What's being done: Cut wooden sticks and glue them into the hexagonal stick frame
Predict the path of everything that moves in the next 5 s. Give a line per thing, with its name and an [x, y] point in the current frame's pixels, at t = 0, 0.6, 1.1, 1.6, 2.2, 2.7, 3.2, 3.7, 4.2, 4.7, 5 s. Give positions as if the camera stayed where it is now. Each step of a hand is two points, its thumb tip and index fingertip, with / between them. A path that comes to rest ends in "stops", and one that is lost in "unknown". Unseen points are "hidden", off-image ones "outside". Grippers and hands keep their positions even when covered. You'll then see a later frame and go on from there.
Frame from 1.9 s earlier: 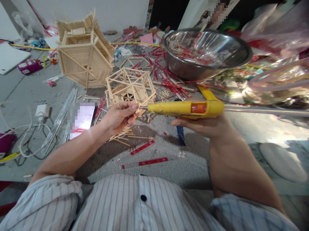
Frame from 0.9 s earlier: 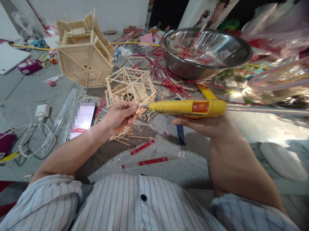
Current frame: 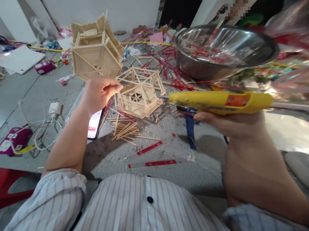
left hand: [121, 88]/[122, 91] [125, 97]/[125, 100] [122, 97]/[123, 100] [121, 96]/[124, 99] [121, 96]/[122, 99] [118, 96]/[122, 93] [120, 96]/[123, 96] [124, 97]/[124, 98] [125, 97]/[124, 99] stops
right hand: [190, 116]/[197, 109] [188, 116]/[195, 108] [187, 116]/[199, 112] [191, 117]/[193, 109] [192, 118]/[195, 106] [192, 116]/[195, 106] [191, 117]/[193, 110] [190, 117]/[192, 109] [190, 117]/[193, 110] [190, 117]/[192, 108] [186, 116]/[189, 109]

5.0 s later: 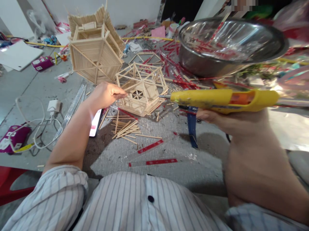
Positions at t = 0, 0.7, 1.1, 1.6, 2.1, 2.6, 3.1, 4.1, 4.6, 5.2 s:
yellow hot glue gun: [224, 99] [225, 98] [224, 99] [227, 98] [226, 97] [224, 95] [228, 91] [198, 105] [189, 106] [188, 106]
thin wooden stick: hidden hidden hidden hidden hidden [158, 124] [118, 96] [140, 104] stops
left hand: [126, 95]/[125, 98] [125, 96]/[126, 97] [123, 97]/[125, 94] [137, 120]/[133, 123] [150, 127]/[153, 129] [155, 130]/[155, 130] [118, 88]/[121, 90] [137, 98]/[138, 98] [137, 100]/[141, 96] [140, 102]/[138, 102]
right hand: [189, 114]/[192, 107] [193, 115]/[196, 105] [193, 115]/[198, 107] [197, 114]/[198, 106] [195, 113]/[205, 109] [192, 110]/[203, 108] [197, 105]/[203, 105] [180, 119]/[182, 111] [174, 121]/[170, 111] [173, 121]/[168, 110]

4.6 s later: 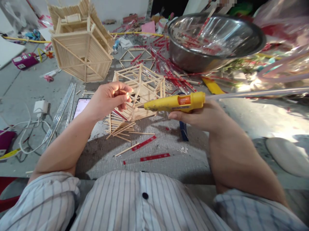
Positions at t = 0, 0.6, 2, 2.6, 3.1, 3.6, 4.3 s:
thin wooden stick: [131, 101] [133, 102] [135, 102] [135, 102] [137, 102] [142, 97] [137, 102]
left hand: [128, 97]/[131, 94] [130, 100]/[128, 100] [130, 102]/[129, 103] [129, 103]/[129, 104] [133, 102]/[130, 104] [137, 97]/[133, 101] [135, 99]/[130, 102]
right hand: [164, 117]/[160, 108] [163, 117]/[158, 107] [167, 115]/[161, 105] [168, 115]/[162, 105] [170, 113]/[167, 104] unknown

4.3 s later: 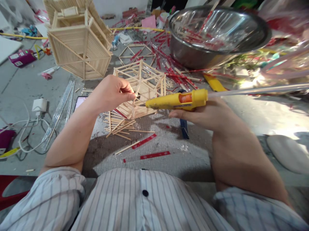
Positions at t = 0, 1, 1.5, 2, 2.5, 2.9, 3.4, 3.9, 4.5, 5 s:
yellow hot glue gun: [180, 100] [182, 100] [196, 89] [183, 94] [172, 99] [175, 99] [179, 99] [177, 100] [214, 60] [204, 66]
thin wooden stick: [137, 99] [139, 99] [138, 85] hidden hidden hidden [137, 83] [137, 84] hidden hidden
left hand: [134, 96]/[130, 100] [136, 97]/[129, 101] [136, 87]/[134, 91] [245, 153]/[232, 154] [231, 129]/[227, 128] unknown
right hand: [165, 115]/[160, 108] [167, 114]/[159, 103] [175, 105]/[173, 99] unknown

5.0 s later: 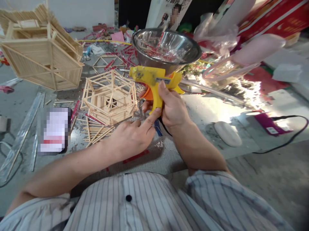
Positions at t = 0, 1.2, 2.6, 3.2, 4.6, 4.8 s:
yellow hot glue gun: [154, 80] [151, 83] [151, 83] [150, 83] [149, 104] [151, 106]
left hand: [147, 131]/[142, 133] [142, 130]/[139, 131] [141, 134]/[135, 137] [139, 132]/[136, 133] [125, 135]/[123, 134] [121, 132]/[119, 131]
right hand: [159, 80]/[147, 94] [156, 81]/[141, 93] [158, 79]/[142, 94] [156, 79]/[139, 92] [148, 107]/[141, 112] [150, 107]/[141, 113]

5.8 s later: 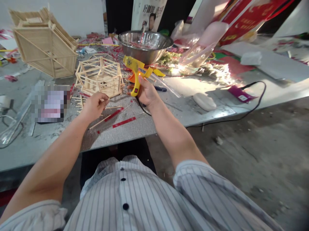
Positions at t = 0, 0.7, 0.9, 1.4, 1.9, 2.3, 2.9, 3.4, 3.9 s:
yellow hot glue gun: [137, 69] [137, 71] [137, 72] [125, 67] [121, 62] [121, 67] [121, 68] [120, 66] [119, 64]
thin wooden stick: [113, 97] [113, 97] [108, 94] [96, 69] [95, 70] [99, 76] [100, 77] stops
left hand: [108, 101]/[107, 102] [108, 101]/[107, 102] [104, 96]/[103, 97] [93, 69]/[90, 72] [92, 67]/[90, 72] [95, 73]/[94, 79] [97, 73]/[96, 81] [98, 75]/[97, 80] [99, 75]/[99, 80]
right hand: [138, 71]/[132, 78] [140, 76]/[135, 87] [138, 75]/[133, 83] [124, 65]/[130, 74] [119, 63]/[127, 77] [118, 67]/[129, 83] [121, 68]/[128, 82] [120, 70]/[126, 78] [119, 67]/[127, 77]

